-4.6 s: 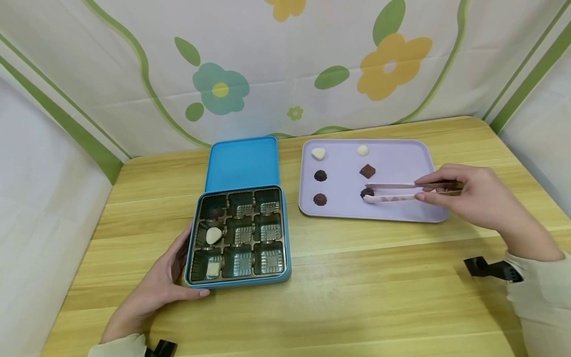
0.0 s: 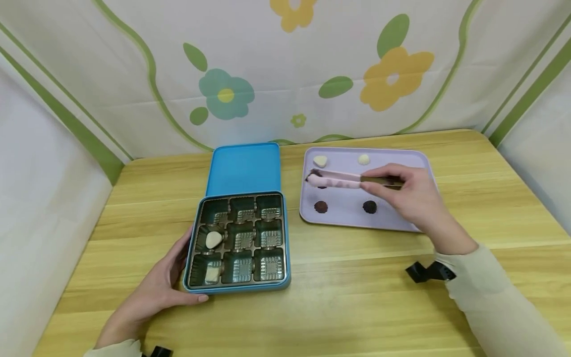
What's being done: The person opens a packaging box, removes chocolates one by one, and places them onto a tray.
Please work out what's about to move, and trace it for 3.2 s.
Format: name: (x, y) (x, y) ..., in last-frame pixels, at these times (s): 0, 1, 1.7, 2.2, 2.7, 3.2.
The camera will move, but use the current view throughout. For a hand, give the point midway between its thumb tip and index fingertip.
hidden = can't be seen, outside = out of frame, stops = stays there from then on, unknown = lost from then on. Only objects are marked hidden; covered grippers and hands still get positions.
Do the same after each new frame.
pink-tipped metal tongs: (355, 181) (442, 172) (450, 172) (454, 168) (420, 163) (335, 191)
square dark chocolate: (313, 176) (395, 164) (405, 161) stops
right hand: (364, 182) (450, 174) (457, 174) (461, 167) (432, 166) (342, 194)

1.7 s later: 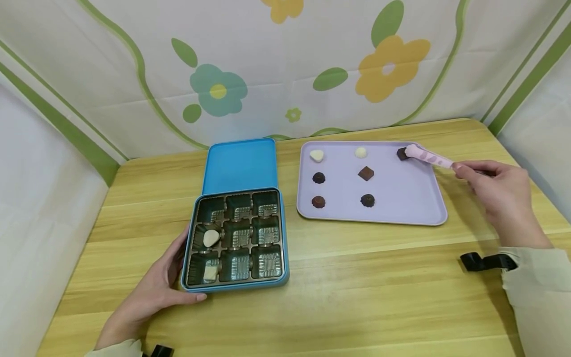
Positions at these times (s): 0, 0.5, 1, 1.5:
pink-tipped metal tongs: (448, 164) (451, 160) (417, 155) (332, 186)
right hand: (455, 165) (459, 159) (429, 158) (339, 189)

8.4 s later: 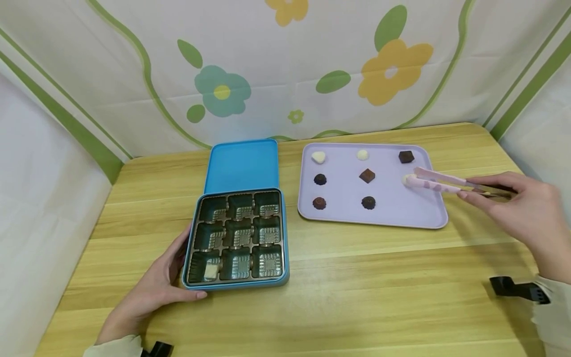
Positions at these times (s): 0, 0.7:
pink-tipped metal tongs: (461, 185) (343, 196)
right hand: (474, 186) (352, 198)

